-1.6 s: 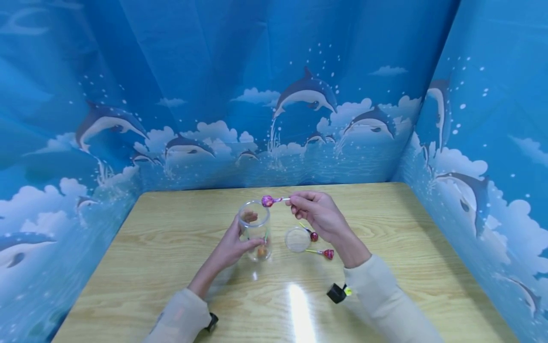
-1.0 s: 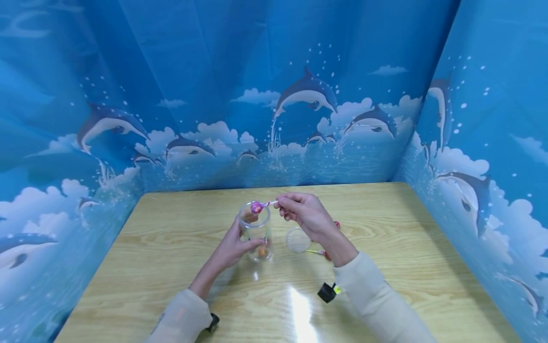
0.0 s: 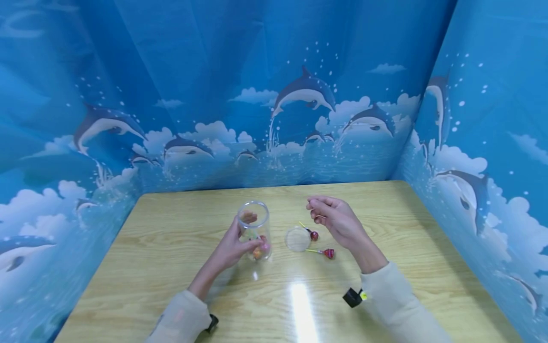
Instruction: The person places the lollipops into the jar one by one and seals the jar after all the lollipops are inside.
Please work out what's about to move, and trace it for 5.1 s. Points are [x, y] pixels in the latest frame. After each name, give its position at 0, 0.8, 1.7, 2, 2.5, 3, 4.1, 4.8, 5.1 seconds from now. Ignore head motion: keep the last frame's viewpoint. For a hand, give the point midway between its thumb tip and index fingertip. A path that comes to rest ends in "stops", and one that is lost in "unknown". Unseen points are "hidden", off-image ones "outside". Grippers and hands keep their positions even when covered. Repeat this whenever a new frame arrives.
red lollipop with yellow stick: [323, 218] [323, 218] [332, 223] [330, 226] [325, 232] [326, 232] [341, 224] [335, 208] [325, 204]
right hand: [308, 200] [343, 206] [338, 216] [336, 223] [332, 226] [326, 223] [354, 224] [353, 211] [343, 206]

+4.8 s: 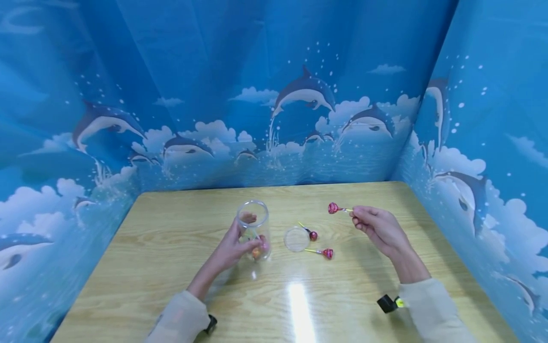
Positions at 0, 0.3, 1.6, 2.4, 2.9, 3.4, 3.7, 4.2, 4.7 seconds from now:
red lollipop with yellow stick: [335, 208] [324, 204] [273, 199] [254, 202] [264, 239] stops
right hand: [352, 211] [342, 206] [292, 198] [272, 198] [265, 199] [286, 195] [303, 199] [323, 212] [335, 234]

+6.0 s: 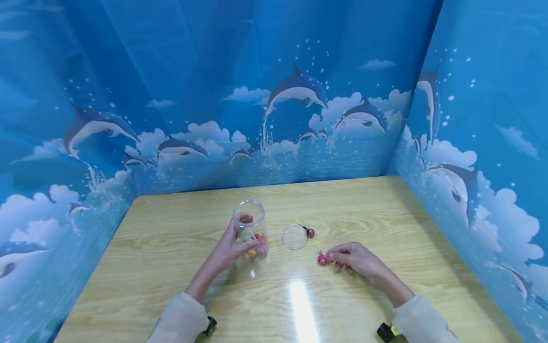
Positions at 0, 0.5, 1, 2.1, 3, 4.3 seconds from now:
red lollipop with yellow stick: [322, 258] [316, 260] [316, 259] [317, 247] [306, 204] [254, 200]
right hand: [327, 255] [321, 260] [325, 247] [331, 244] [322, 205] [272, 196]

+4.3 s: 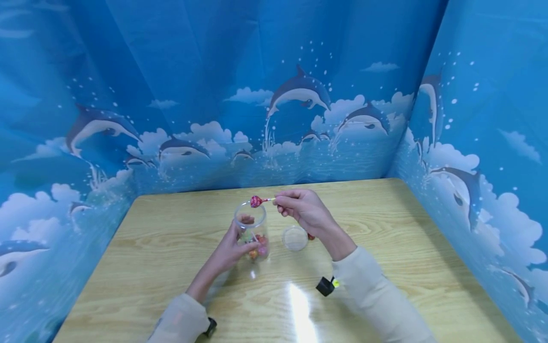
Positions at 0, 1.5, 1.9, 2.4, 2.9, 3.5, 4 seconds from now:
right hand: [275, 197] [261, 194] [280, 192] [300, 197] [316, 204] [321, 214] [318, 222]

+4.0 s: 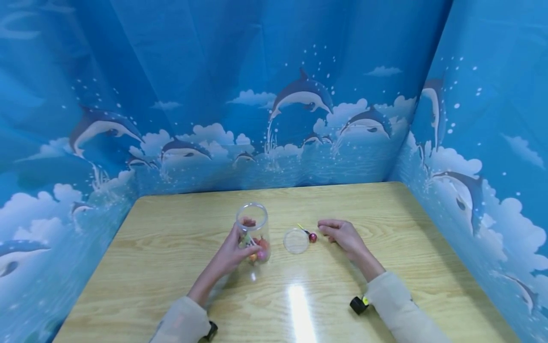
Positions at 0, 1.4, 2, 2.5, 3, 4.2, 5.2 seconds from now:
dark purple lollipop: [311, 236] [307, 247] [307, 247] [307, 247] [321, 240] [294, 205] [252, 207]
right hand: [319, 225] [313, 245] [321, 241] [323, 247] [337, 240] [314, 204] [273, 202]

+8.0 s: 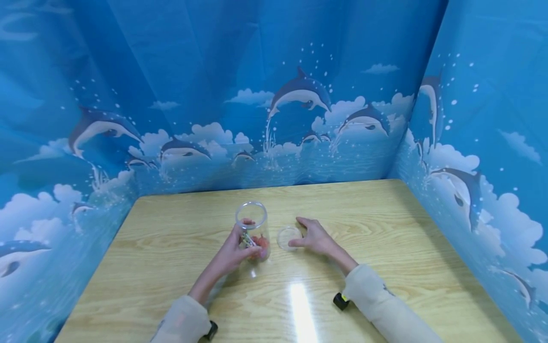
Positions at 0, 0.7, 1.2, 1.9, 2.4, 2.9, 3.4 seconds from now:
clear round jar lid: [289, 239] [289, 239] [289, 240] [287, 223] [283, 215] [281, 209] [277, 202]
right hand: [292, 230] [287, 238] [289, 238] [287, 222] [281, 214] [278, 206] [273, 202]

